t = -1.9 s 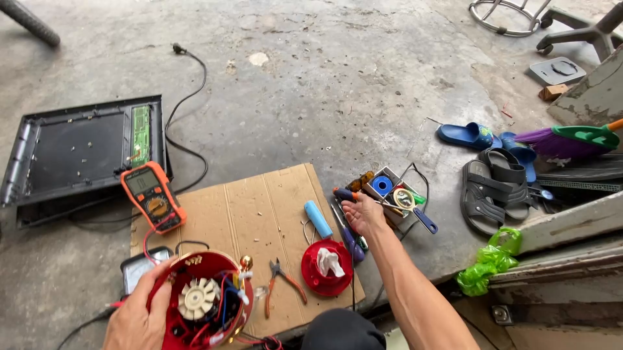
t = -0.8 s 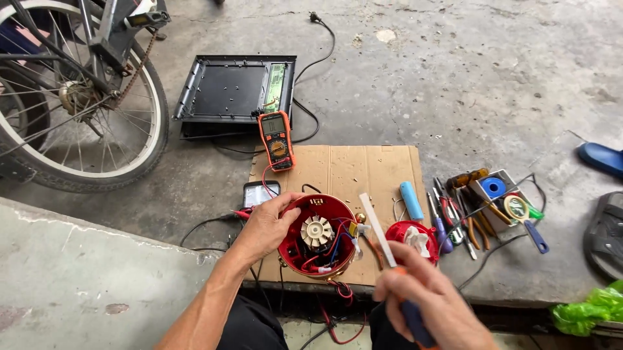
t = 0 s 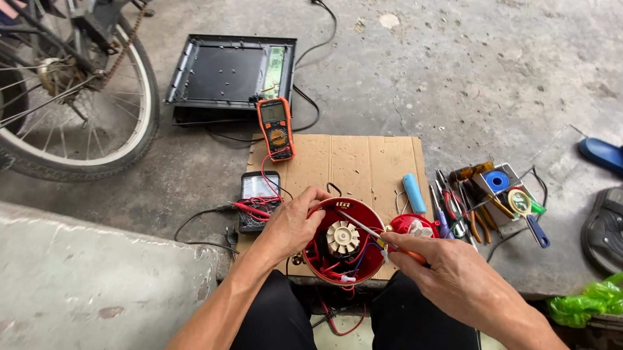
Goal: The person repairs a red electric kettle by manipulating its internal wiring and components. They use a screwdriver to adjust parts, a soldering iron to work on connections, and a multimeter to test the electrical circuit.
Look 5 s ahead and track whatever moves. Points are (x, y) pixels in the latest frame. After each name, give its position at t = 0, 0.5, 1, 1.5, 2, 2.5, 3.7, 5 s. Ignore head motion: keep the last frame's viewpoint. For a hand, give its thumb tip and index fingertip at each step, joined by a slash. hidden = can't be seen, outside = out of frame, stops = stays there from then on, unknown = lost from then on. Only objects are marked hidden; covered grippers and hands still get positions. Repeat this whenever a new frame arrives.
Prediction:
red appliance body with gold trim: (344, 241) (345, 240) (347, 240) (346, 242) (344, 242) (344, 255) (337, 240) (338, 243)
screwdriver with orange and dark blue handle: (411, 254) (398, 275) (396, 276) (392, 274) (374, 259) (409, 242) (374, 255) (393, 250)
clear glass blender jar with handle: hidden hidden hidden hidden hidden hidden (357, 290) (351, 309)
left hand: (322, 209)/(329, 203) (334, 206)/(331, 201) (336, 206)/(334, 203) (335, 207)/(334, 206) (328, 208)/(333, 204) (357, 217)/(371, 222) (336, 274)/(338, 259) (356, 240)/(339, 242)
right hand: (393, 256)/(379, 240) (387, 262)/(369, 242) (388, 260)/(370, 241) (382, 260)/(369, 238) (377, 265)/(369, 242) (406, 239)/(400, 233) (369, 264)/(370, 264) (374, 258)/(373, 253)

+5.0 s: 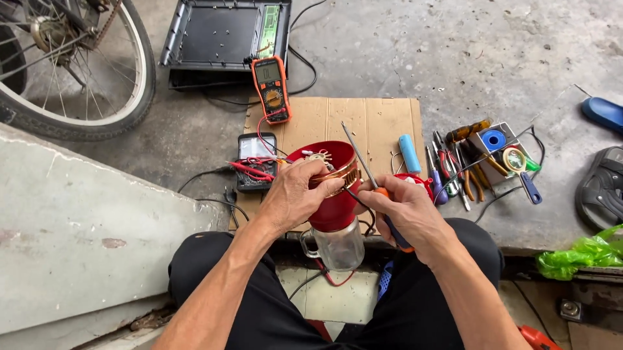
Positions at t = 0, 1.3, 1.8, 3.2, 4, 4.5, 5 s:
red appliance body with gold trim: (326, 185) (293, 211) (277, 188) (319, 201) (304, 215) (304, 228) (300, 231)
screwdriver with orange and dark blue handle: (381, 194) (373, 205) (358, 196) stops
clear glass blender jar with handle: (338, 245) (329, 266) (353, 227) (300, 87) (308, 90) stops
left hand: (344, 180)/(328, 184) (301, 206)/(287, 221) (225, 152)/(232, 197) (290, 201)/(297, 209) (256, 196)/(270, 205) (254, 212)/(267, 217) (257, 212)/(270, 216)
right hand: (358, 192)/(359, 190) (372, 209)/(383, 196) (378, 216)/(369, 203) (286, 96)/(293, 61) (396, 193)/(388, 195) (348, 236)/(347, 217) (319, 237)/(319, 221)

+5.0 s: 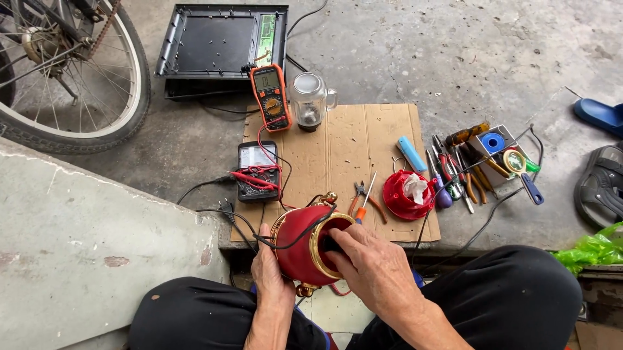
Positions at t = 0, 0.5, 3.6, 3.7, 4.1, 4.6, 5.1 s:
red appliance body with gold trim: (310, 245) (310, 247) (330, 258) (330, 258) (327, 256) (328, 248) (335, 248)
left hand: (264, 226)/(276, 230) (264, 229)/(275, 229) (365, 315)/(345, 302) (365, 315)/(346, 302) (348, 298)/(333, 284) (349, 274)/(311, 250) (341, 267)/(321, 235)

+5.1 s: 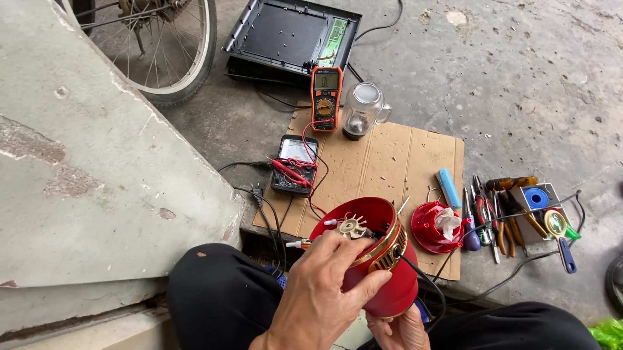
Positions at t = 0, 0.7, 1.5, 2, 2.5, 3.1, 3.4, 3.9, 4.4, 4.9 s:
red appliance body with gold trim: (368, 256) (370, 261) (356, 235) (350, 208) (358, 203) (358, 209) stops
screwdriver with orange and dark blue handle: (402, 207) (402, 207) (402, 207) (404, 216) (419, 227) (444, 244) (450, 257) (444, 246) (433, 225) (415, 232)
left hand: (384, 275)/(371, 238) (367, 253)/(368, 242) (339, 215)/(345, 218) (333, 206)/(334, 205) (356, 208)/(354, 198) (353, 229)/(349, 220) (402, 284)/(387, 274) unknown
right hand: (391, 293)/(376, 270) (404, 282)/(389, 288) (378, 245)/(371, 251) (386, 224)/(393, 225) (406, 252)/(403, 247) (421, 244)/(408, 250) (422, 241)/(407, 257) (542, 214)/(532, 223) (410, 263)/(404, 254) (405, 271)/(400, 260)

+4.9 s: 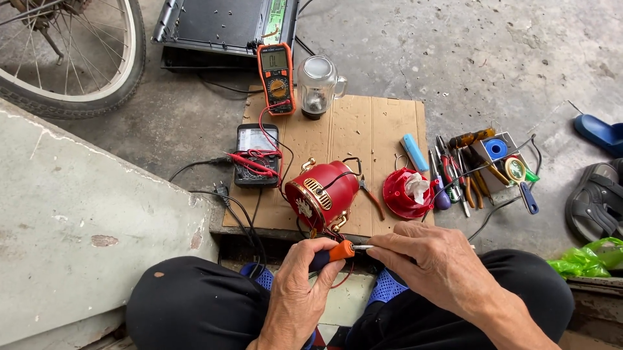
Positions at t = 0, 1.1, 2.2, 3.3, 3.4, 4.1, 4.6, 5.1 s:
red appliance body with gold trim: (323, 194) (323, 194) (328, 187) (364, 291) (366, 292) (363, 269) (364, 262) (334, 220)
screwdriver with orange and dark blue handle: (342, 251) (346, 292) (423, 249) outside outside outside (503, 339) (405, 238)
left hand: (341, 265)/(334, 247) (350, 299)/(350, 287) (332, 199)/(330, 198) (392, 238)/(357, 258) (393, 237)/(357, 256) (380, 257)/(360, 263) (380, 216)/(348, 226) (341, 184)/(329, 196)
right hand: (373, 256)/(367, 245) (386, 290)/(372, 274) (421, 249)/(414, 222) outside outside/(434, 348) outside/(426, 334) (506, 343)/(475, 308) (397, 237)/(384, 227)

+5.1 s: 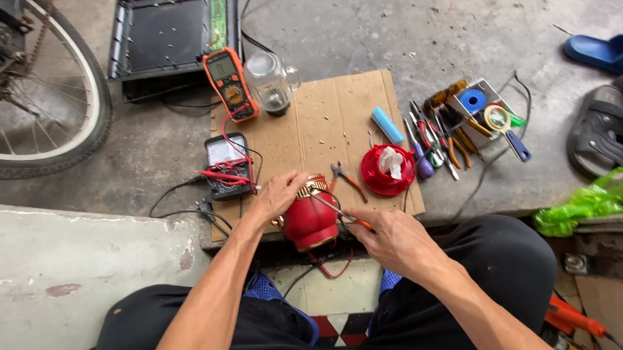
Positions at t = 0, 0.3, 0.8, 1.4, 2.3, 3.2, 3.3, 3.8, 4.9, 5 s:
red appliance body with gold trim: (311, 216) (308, 204) (306, 196) (298, 202) (299, 199) (286, 194) (285, 194) (286, 193) (290, 189) (296, 193)
screwdriver with orange and dark blue handle: (364, 225) (367, 210) (357, 180) (365, 184) (365, 191) (364, 192) (365, 190) (409, 103) (415, 94) (415, 94)
orange-handled cutting pliers: (342, 179) (342, 179) (342, 179) (342, 179) (342, 179) (342, 179) (342, 176) (383, 91) (397, 76) (397, 76)
left hand: (307, 179)/(301, 194) (307, 188)/(300, 180) (307, 182)/(300, 162) (315, 216)/(315, 169) (310, 190)/(304, 172) (292, 186)/(279, 169) (292, 185)/(279, 168) (292, 179)/(283, 166) (303, 174)/(294, 156) (305, 176)/(296, 160)
right hand: (352, 227)/(344, 217) (358, 209)/(351, 206) (354, 184)/(351, 190) (359, 186)/(350, 184) (364, 189)/(350, 189) (362, 200)/(370, 200) (361, 197)/(368, 198) (407, 115)/(414, 120) (459, 85)/(465, 59) (514, 111)/(521, 89)

